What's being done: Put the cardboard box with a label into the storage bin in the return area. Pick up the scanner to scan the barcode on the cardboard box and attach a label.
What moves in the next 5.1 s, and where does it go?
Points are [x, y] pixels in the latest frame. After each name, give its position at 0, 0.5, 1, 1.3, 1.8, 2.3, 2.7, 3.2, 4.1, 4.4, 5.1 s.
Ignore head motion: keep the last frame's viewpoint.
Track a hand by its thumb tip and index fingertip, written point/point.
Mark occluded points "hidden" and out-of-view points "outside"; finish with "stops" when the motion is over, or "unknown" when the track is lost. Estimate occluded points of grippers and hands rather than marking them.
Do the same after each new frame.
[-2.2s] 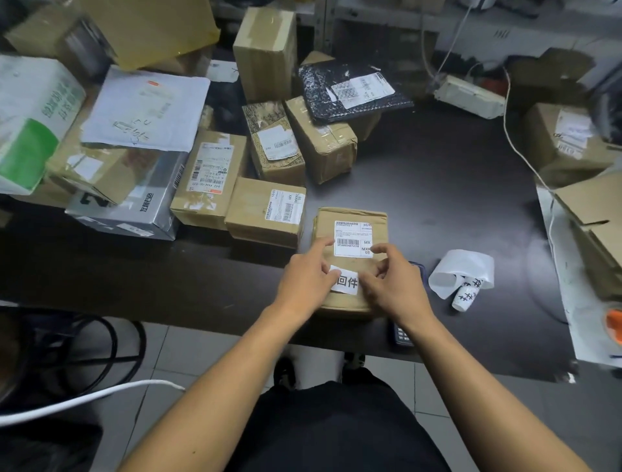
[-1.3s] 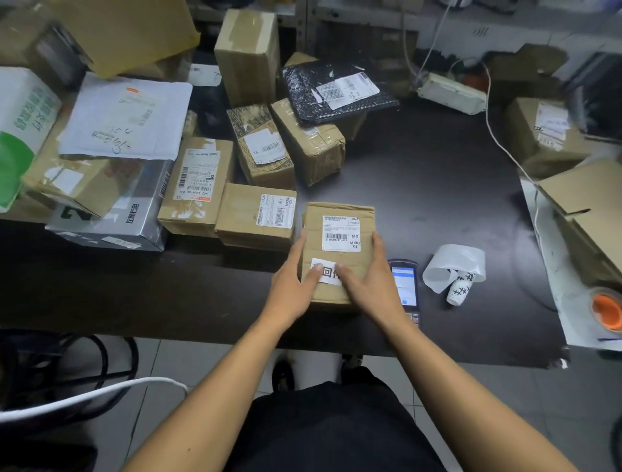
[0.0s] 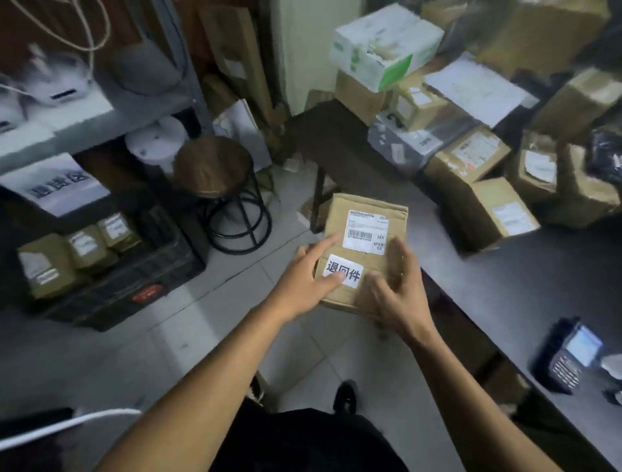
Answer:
cardboard box with shipping label: [362, 253] [108, 260] [63, 227] [83, 232] [117, 244] [124, 254] [125, 255] [117, 251] [117, 251] [117, 251] hidden
left hand: [342, 275]/[340, 231] [97, 283]/[75, 252] [57, 240]/[42, 229] [77, 240]/[66, 233] [108, 246]/[103, 241] [121, 268]/[110, 251] [121, 269]/[110, 252] [87, 233]/[73, 223] [174, 187]/[182, 156] [298, 205]/[310, 172] [458, 219]/[467, 197]
right hand: [370, 271]/[394, 236] [125, 268]/[129, 227] [64, 228]/[79, 205] [84, 230]/[94, 212] [118, 239]/[126, 230] [133, 261]/[127, 239] [133, 261]/[128, 240] [102, 228]/[107, 213] [196, 203]/[227, 175] [325, 219]/[362, 195] [480, 242]/[521, 229]

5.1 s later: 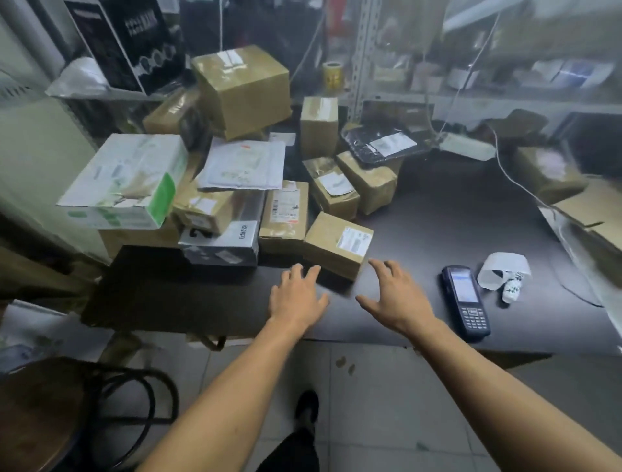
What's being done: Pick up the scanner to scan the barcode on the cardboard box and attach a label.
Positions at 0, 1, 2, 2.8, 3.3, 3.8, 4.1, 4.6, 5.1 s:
small cardboard box with shipping label: [337, 246] [393, 249] [380, 228] [381, 251] [388, 259] [386, 253] stops
handheld barcode scanner: [466, 302] [466, 302] [441, 284] [445, 283] [441, 286] [447, 291] stops
roll of white labels with backing strip: [506, 276] [506, 276] [506, 276] [506, 276] [506, 276] [506, 276] [506, 277] [475, 282] [474, 286]
left hand: [326, 288]/[316, 261] [399, 250]/[366, 237] [383, 239]/[376, 220] [371, 250]/[364, 234] [379, 256]/[368, 240] [477, 252]/[477, 241] [512, 251]/[503, 242] [484, 259]/[482, 248] [491, 261]/[495, 245]
right hand: [356, 294]/[371, 257] [403, 276]/[410, 244] [447, 302]/[453, 272] [441, 296]/[457, 275] [430, 294]/[456, 276] [518, 272]/[533, 270] [530, 270]/[527, 272] [515, 272]/[507, 269] [496, 263]/[496, 266]

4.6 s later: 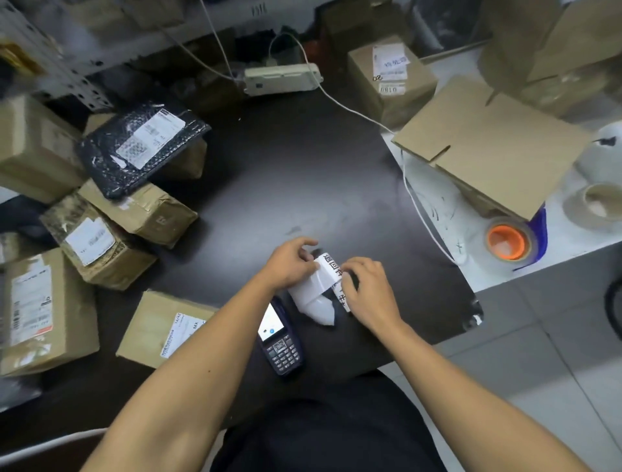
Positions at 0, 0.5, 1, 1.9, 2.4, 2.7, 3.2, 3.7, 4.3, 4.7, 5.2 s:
small cardboard box with shipping label: [167, 331] [167, 331] [167, 331] [167, 331] [167, 331] [165, 337] [147, 364] outside outside outside outside
roll of white labels with backing strip: [324, 282] [321, 290] [318, 286] [335, 266] stops
white return sticker: hidden hidden [365, 235] [148, 328] [137, 336] [137, 334] [119, 352] outside outside outside outside
left hand: [314, 264]/[315, 243] [314, 273]/[319, 244] [307, 272]/[307, 241] [146, 329]/[124, 313] [127, 336]/[88, 325] [105, 347]/[75, 334] [138, 382]/[109, 351] outside outside outside outside
right hand: [347, 274]/[342, 268] [319, 276]/[325, 273] [373, 230]/[370, 237] [147, 316]/[143, 298] [138, 306]/[136, 284] [151, 307]/[150, 277] [153, 385]/[156, 320] outside/[68, 425] outside outside outside

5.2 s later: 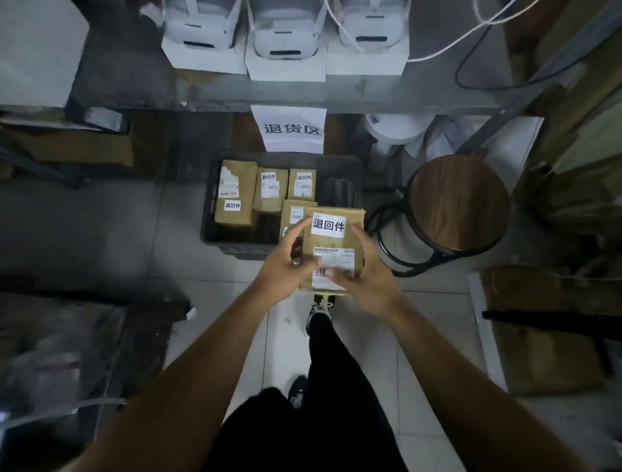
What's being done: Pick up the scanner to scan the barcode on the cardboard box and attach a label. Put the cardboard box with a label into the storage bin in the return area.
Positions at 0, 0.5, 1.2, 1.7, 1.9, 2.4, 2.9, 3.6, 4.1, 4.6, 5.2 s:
small cardboard box with shipping label: [332, 249] [332, 193] [331, 187] [326, 187] [325, 187] [325, 187] [325, 187] hidden hidden hidden hidden
white return sticker: [328, 225] [331, 176] [328, 176] [325, 178] [324, 178] [324, 178] [324, 178] hidden hidden hidden hidden
left hand: [323, 260]/[314, 219] [313, 190]/[308, 172] [307, 198]/[309, 188] [305, 197]/[307, 186] [308, 197]/[308, 185] [344, 210]/[342, 194] [494, 390]/[509, 356] outside outside outside outside
right hand: [324, 270]/[352, 225] [327, 200]/[340, 175] [329, 194]/[339, 181] [324, 195]/[335, 181] [324, 191]/[334, 179] [367, 223]/[381, 210] [531, 445]/[580, 439] outside outside outside outside

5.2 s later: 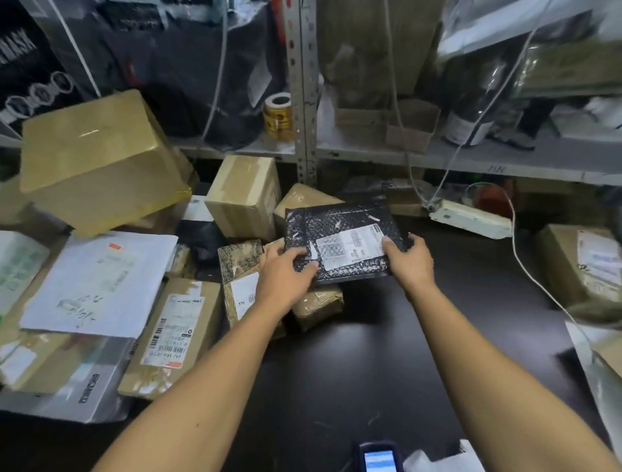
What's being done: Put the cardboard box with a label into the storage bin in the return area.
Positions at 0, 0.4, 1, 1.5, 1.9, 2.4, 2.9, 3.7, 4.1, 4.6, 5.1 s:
black bubble mailer: [342, 242] [352, 321] [290, 446] [275, 454] [243, 448] [239, 438] [240, 432] [249, 442] outside [271, 468] [271, 468]
handheld barcode scanner: [380, 461] [380, 461] [380, 461] outside outside outside outside outside outside outside outside
roll of white labels with backing strip: [442, 462] [442, 462] [442, 462] [442, 462] [442, 462] [442, 462] [442, 462] [442, 462] [442, 462] [442, 462] outside
left hand: [313, 260]/[304, 247] [293, 334]/[258, 288] outside/[256, 424] outside/[256, 439] outside/[214, 439] outside/[206, 439] outside/[207, 433] outside/[218, 437] outside/[242, 443] outside/[283, 446] outside/[478, 442]
right hand: [384, 239]/[404, 237] [388, 362]/[401, 350] outside outside outside outside outside outside outside outside outside

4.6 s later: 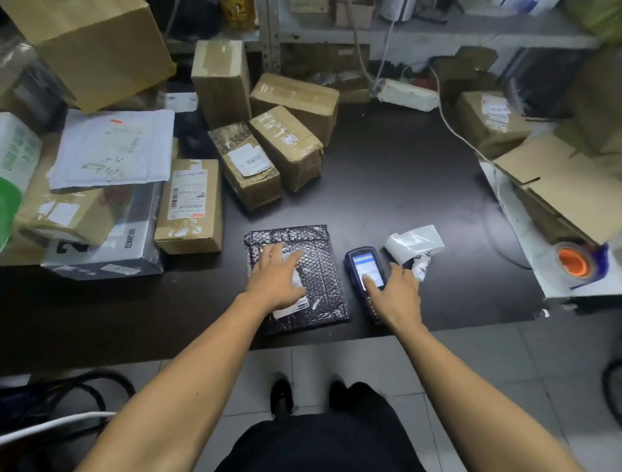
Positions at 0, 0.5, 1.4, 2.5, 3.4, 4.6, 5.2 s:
black bubble mailer: [296, 276] [296, 276] [296, 276] [296, 276] [296, 276] [289, 296] [232, 378]
white return sticker: hidden hidden hidden [459, 210] [321, 279] [300, 284] [242, 363]
left hand: [302, 287]/[301, 248] [432, 230]/[429, 211] [421, 243]/[429, 218] [414, 213]/[414, 195] [313, 275]/[302, 252] [271, 302]/[258, 278] [213, 401]/[182, 369]
right hand: [366, 276]/[392, 266] [448, 245]/[456, 238] [431, 242]/[431, 242] [466, 209]/[466, 215] [324, 268]/[327, 254] [302, 288]/[311, 261] [262, 366]/[246, 328]

